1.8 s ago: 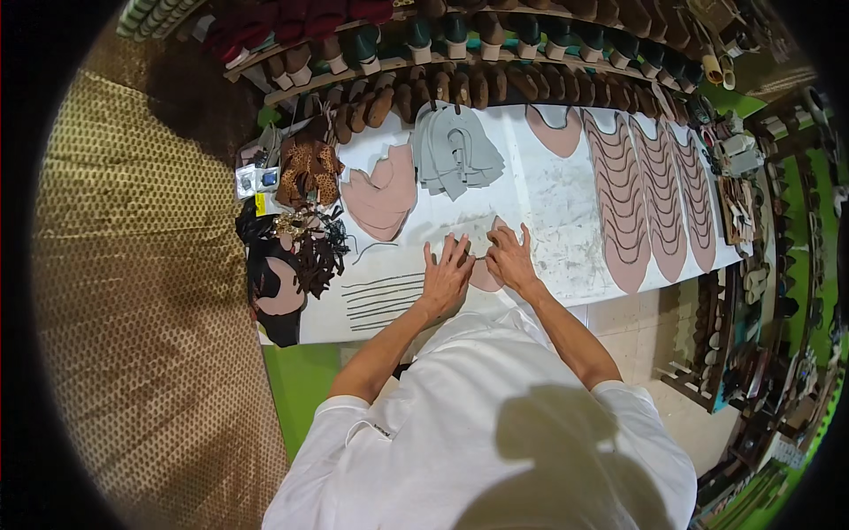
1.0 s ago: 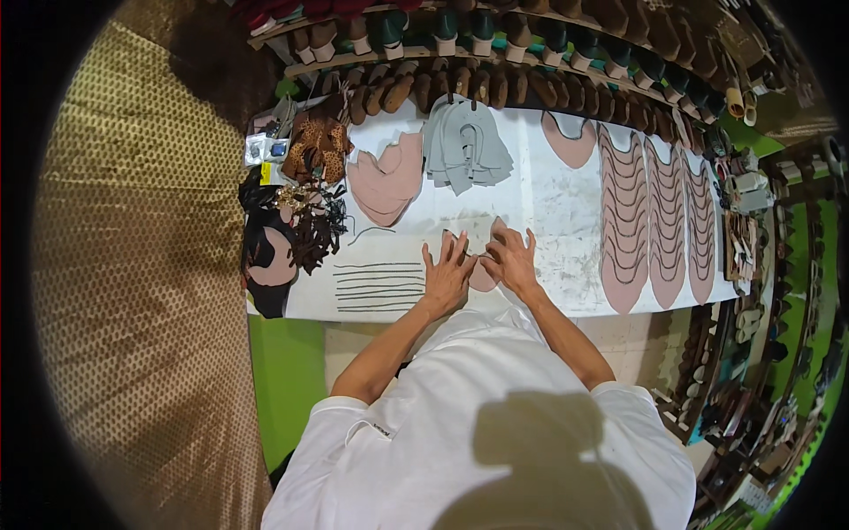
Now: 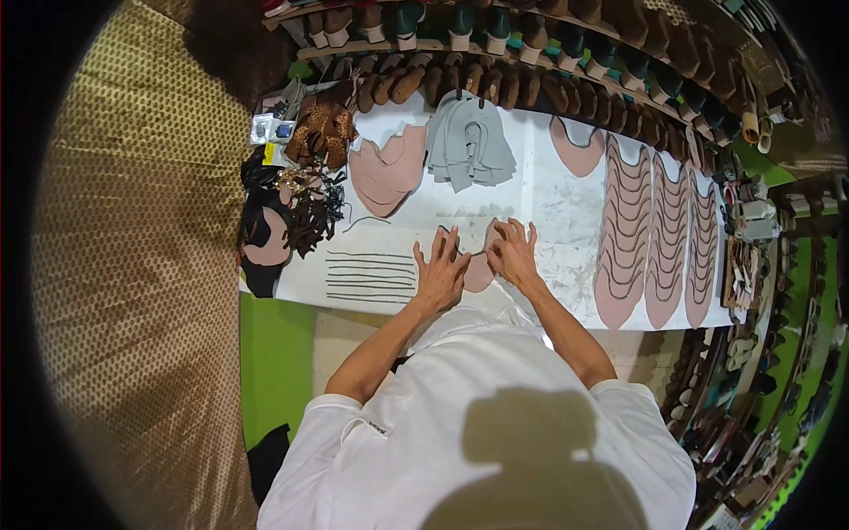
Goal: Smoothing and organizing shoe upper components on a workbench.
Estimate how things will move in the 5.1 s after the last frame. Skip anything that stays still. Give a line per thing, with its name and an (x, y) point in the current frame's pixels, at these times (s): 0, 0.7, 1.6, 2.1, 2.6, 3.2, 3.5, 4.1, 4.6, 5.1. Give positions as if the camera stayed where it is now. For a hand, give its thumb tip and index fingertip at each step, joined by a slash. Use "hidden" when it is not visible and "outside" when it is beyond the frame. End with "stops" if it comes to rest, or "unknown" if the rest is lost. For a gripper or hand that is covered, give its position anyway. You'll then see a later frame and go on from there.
thin black trim strip: (476, 253) (483, 250) (485, 247) (485, 245) (485, 244) (485, 242) (487, 239) (488, 238) (489, 237) (490, 230)
left hand: (461, 273)/(471, 256) (464, 275)/(479, 253) (469, 271)/(484, 251) (473, 270)/(484, 253) (474, 269)/(484, 250) (477, 266)/(484, 248) (480, 263)/(487, 245) (479, 265)/(487, 243) (478, 264)/(487, 242) (480, 256)/(487, 236)
right hand: (491, 254)/(495, 253) (491, 251)/(495, 250) (494, 245)/(496, 243) (492, 243)/(493, 241) (490, 243)/(492, 241) (493, 237)/(494, 234) (491, 237)/(493, 235) (493, 231)/(495, 229) stops

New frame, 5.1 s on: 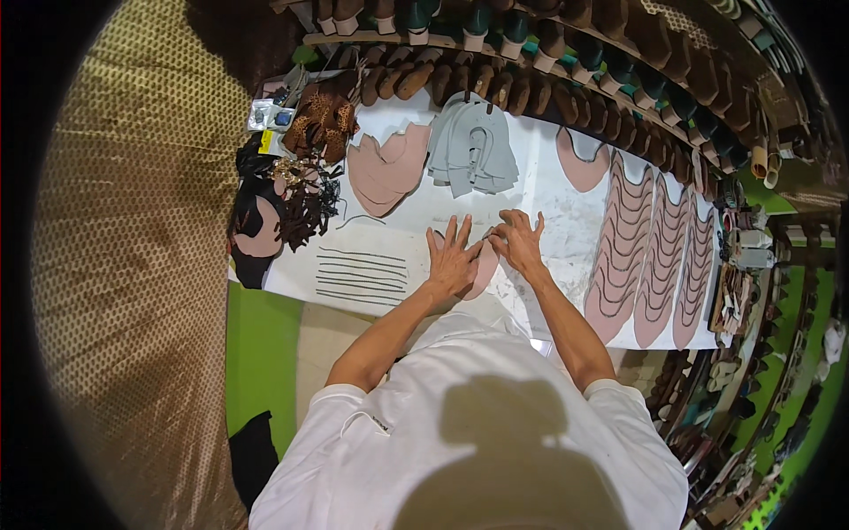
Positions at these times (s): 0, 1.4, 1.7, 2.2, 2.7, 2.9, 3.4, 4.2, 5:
pink U-shaped shoe upper: (483, 272) (483, 271) (484, 272) (467, 278) (455, 280) (453, 278) (451, 279) (464, 279) (507, 278)
thin black trim strip: (486, 237) (487, 233) (486, 233) (465, 262) (458, 263) (453, 258) (443, 243) (464, 264) (511, 264)
left hand: (473, 263)/(482, 243) (477, 262)/(484, 240) (477, 262)/(484, 239) (451, 277)/(453, 257) (441, 265)/(444, 246) (440, 259)/(442, 239) (436, 264)/(434, 241) (439, 268)/(427, 246) (481, 250)/(478, 247)
right hand: (491, 240)/(495, 236) (494, 229)/(497, 229) (500, 228)/(499, 224) (483, 262)/(479, 251) (467, 278)/(462, 267) (460, 274)/(456, 263) (452, 257)/(448, 249) (494, 241)/(499, 231) (542, 257)/(544, 258)

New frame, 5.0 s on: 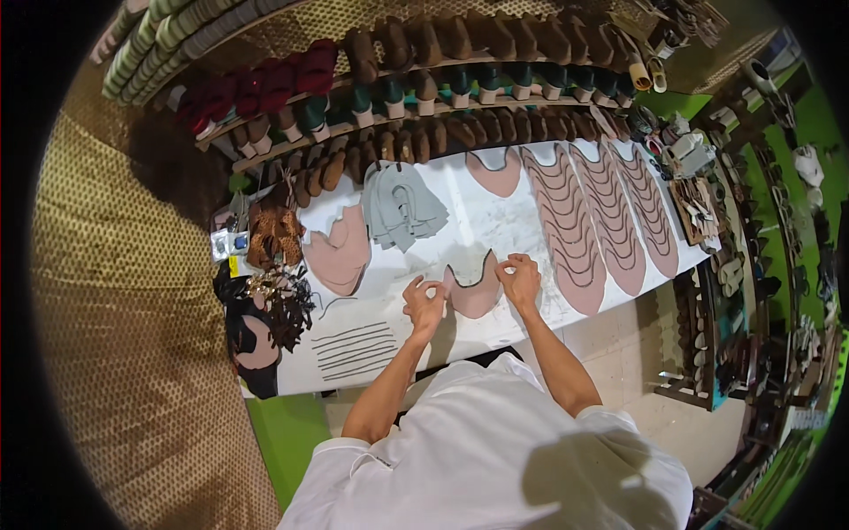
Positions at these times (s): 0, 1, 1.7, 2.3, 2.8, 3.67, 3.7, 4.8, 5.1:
pink U-shaped shoe upper: (472, 298) (500, 201) stops
thin black trim strip: (470, 285) (497, 189) stops
pink U-shaped shoe upper: (344, 258) (344, 258) (344, 258) (344, 258) (342, 258) (373, 243) (386, 256) (440, 322) (440, 322)
thin black trim strip: (349, 331) (349, 331) (349, 331) (349, 331) (349, 331) (349, 331) (349, 331) (349, 331) (366, 327)
left hand: (444, 288)/(441, 287) (456, 197)/(450, 201) (460, 195)/(450, 189) (415, 262)/(407, 255) (360, 293)/(354, 280) (353, 302)/(345, 289) (352, 305)/(344, 292) (370, 335)/(364, 321) (367, 332)/(363, 318)
right hand: (498, 268)/(500, 268) (516, 180)/(517, 180) (515, 181)/(518, 175) (442, 236)/(440, 231) (379, 262)/(370, 263) (407, 247)/(403, 239) (420, 264)/(415, 257) (391, 323)/(391, 319) (386, 321)/(389, 318)

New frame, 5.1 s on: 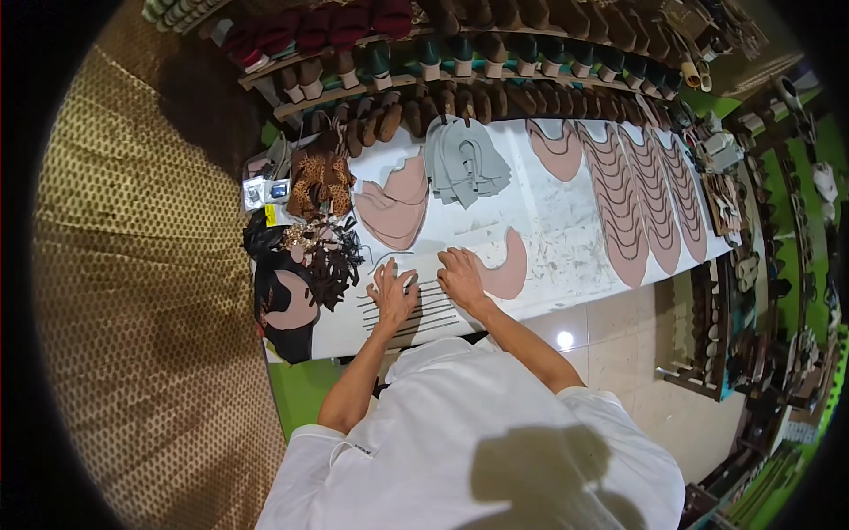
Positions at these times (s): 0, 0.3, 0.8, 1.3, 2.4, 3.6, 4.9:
thin black trim strip: (426, 282) (432, 279) (486, 278) (515, 273) (503, 271) (503, 259) (499, 259)
left hand: (417, 289)/(414, 275) (435, 288)/(434, 267) (454, 283)/(457, 279) (473, 280)/(476, 275) (449, 279)/(462, 260) (450, 277)/(464, 253) (454, 273)/(464, 251)
right hand: (440, 278)/(443, 276) (443, 277)/(444, 270) (518, 284)/(521, 281) (552, 287)/(553, 287) (477, 276)/(481, 273) (469, 254)/(471, 252) (484, 262)/(486, 261)

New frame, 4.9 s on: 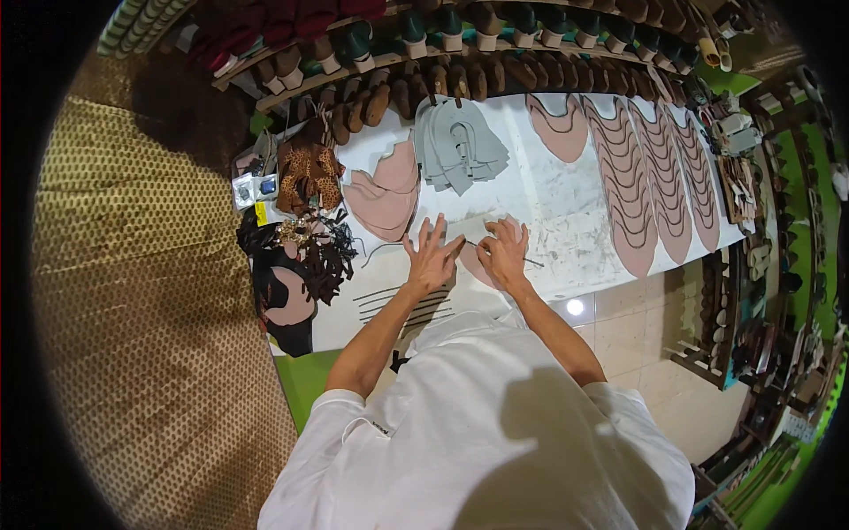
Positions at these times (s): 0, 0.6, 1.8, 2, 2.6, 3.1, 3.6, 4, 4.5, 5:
right hand: (480, 250)/(483, 248) (480, 251)/(483, 251) (482, 255)/(485, 254) (484, 254)/(488, 254) (481, 259)/(486, 260) (482, 259)/(486, 261) (481, 258)/(485, 259) (487, 263)/(491, 259) stops

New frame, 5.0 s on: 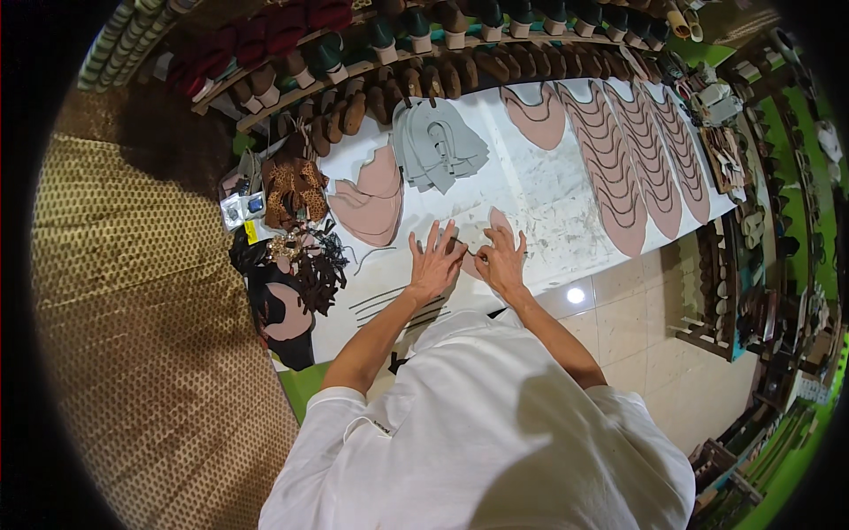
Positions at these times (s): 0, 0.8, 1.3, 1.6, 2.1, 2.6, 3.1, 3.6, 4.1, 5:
pink U-shaped shoe upper: (474, 266) (474, 266) (473, 266) (475, 266) (484, 268) (486, 268) (489, 268) (490, 266) (492, 265) (496, 263)
left hand: (456, 264)/(465, 248) (455, 263)/(465, 246) (455, 266)/(468, 252) (459, 267)/(469, 254) (466, 270)/(470, 252) (465, 273)/(472, 253) (468, 273)/(472, 253) (471, 276)/(476, 254) (476, 279)/(480, 252) (484, 274)/(485, 252)
right hand: (479, 259)/(481, 258) (477, 261)/(480, 261) (479, 259)/(481, 258) (479, 258)/(481, 257) (492, 264)/(495, 253) (495, 259)/(498, 253) (497, 257)/(500, 251) unknown

